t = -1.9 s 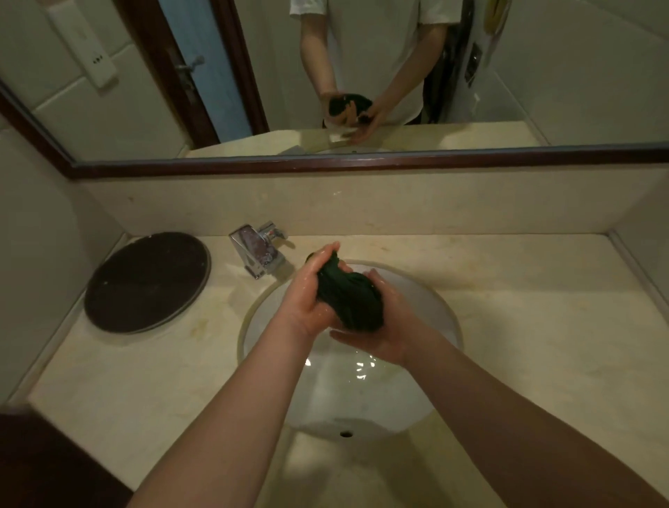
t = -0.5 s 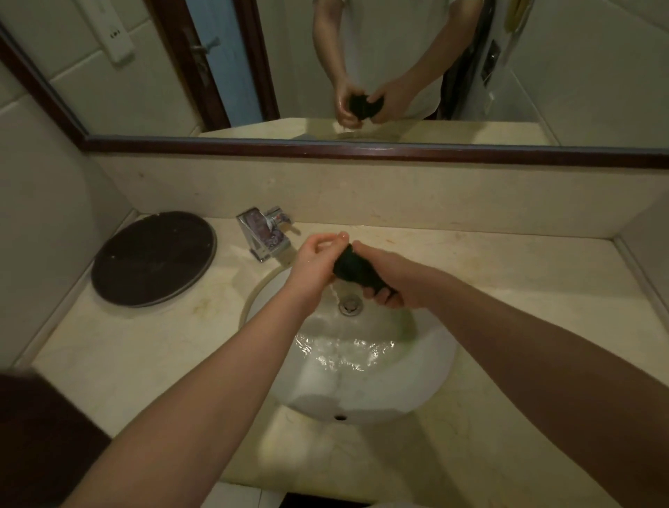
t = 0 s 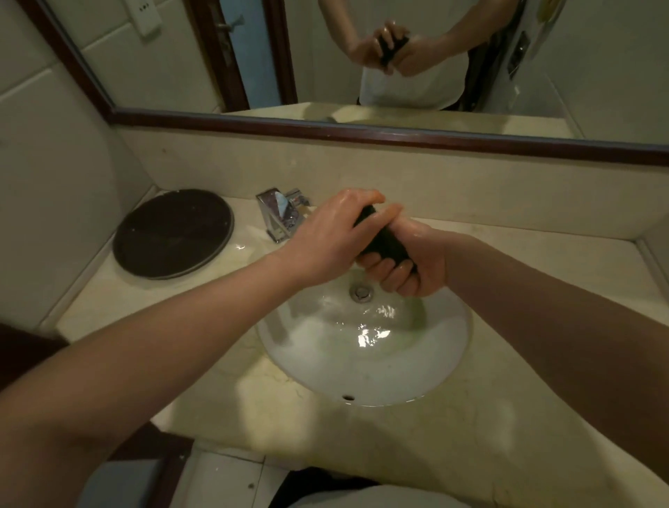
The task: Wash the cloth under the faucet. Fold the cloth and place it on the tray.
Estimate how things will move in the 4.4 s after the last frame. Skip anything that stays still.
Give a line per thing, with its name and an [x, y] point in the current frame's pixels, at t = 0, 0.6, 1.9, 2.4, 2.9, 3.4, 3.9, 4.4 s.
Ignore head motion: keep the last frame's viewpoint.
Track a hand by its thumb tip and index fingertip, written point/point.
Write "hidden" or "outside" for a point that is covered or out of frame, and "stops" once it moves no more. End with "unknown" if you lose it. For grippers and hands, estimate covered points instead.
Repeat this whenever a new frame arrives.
dark green cloth: [380, 238] [362, 243] [355, 260] [383, 233] [375, 237] [361, 262] [363, 284] [334, 273]
left hand: [383, 233]/[393, 196] [346, 238]/[345, 239] [338, 299]/[342, 282] [384, 228]/[387, 187] [361, 229]/[363, 228] [350, 269]/[348, 274] [379, 301]/[364, 270] [303, 253]/[315, 251]
right hand: [360, 234]/[376, 256] [365, 225]/[366, 240] [343, 267]/[363, 264] [364, 224]/[383, 245] [373, 238]/[374, 250] [372, 242]/[374, 263] [365, 242]/[357, 281] [348, 231]/[365, 274]

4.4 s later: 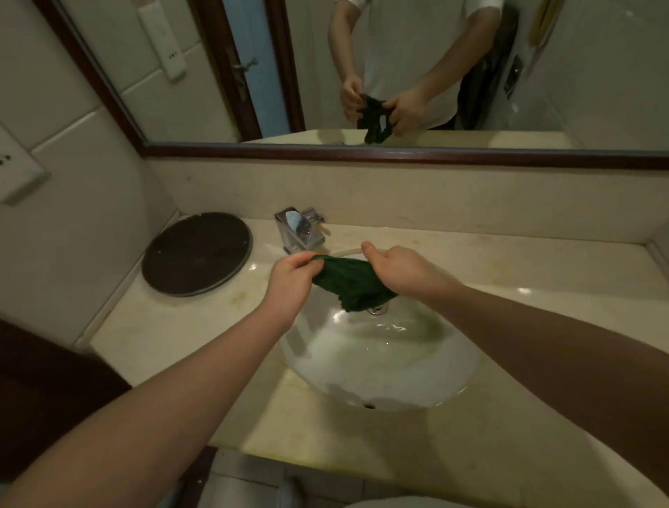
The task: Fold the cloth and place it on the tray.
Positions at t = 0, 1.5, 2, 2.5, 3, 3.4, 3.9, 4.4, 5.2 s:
dark green cloth: [351, 281] [165, 276] [165, 256] [160, 243] [131, 340] [197, 357] [215, 358] [156, 326] [208, 343]
left hand: [321, 262]/[333, 261] [144, 213]/[145, 199] [196, 285]/[165, 263] [111, 265]/[112, 264] [53, 371]/[31, 370] [156, 323]/[161, 317] [158, 421]/[163, 400] [61, 313]/[67, 302] [172, 359]/[173, 343]
right hand: [362, 241]/[379, 282] [194, 237]/[195, 254] [127, 219]/[138, 212] [173, 177]/[170, 172] [232, 323]/[245, 316] [259, 308]/[253, 322] [271, 388]/[276, 374] [249, 275]/[251, 279] [249, 363]/[256, 348]

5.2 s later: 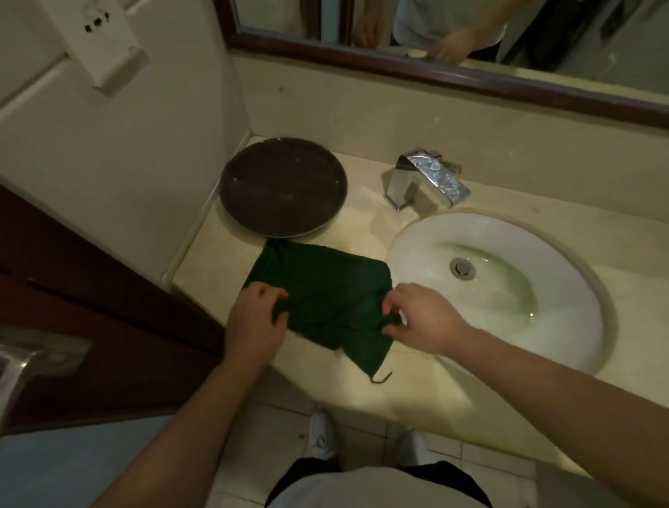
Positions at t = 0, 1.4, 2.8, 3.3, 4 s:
dark green cloth: [329, 300] [318, 300] [278, 294] [289, 289] [267, 247]
left hand: [286, 312]/[285, 294] [375, 369]/[374, 367] [246, 323]/[234, 316] [245, 267]/[250, 273] [244, 246]/[290, 254]
right hand: [384, 329]/[387, 312] [395, 283]/[395, 298] [311, 336]/[310, 332] [318, 267]/[327, 266] [262, 229]/[257, 211]

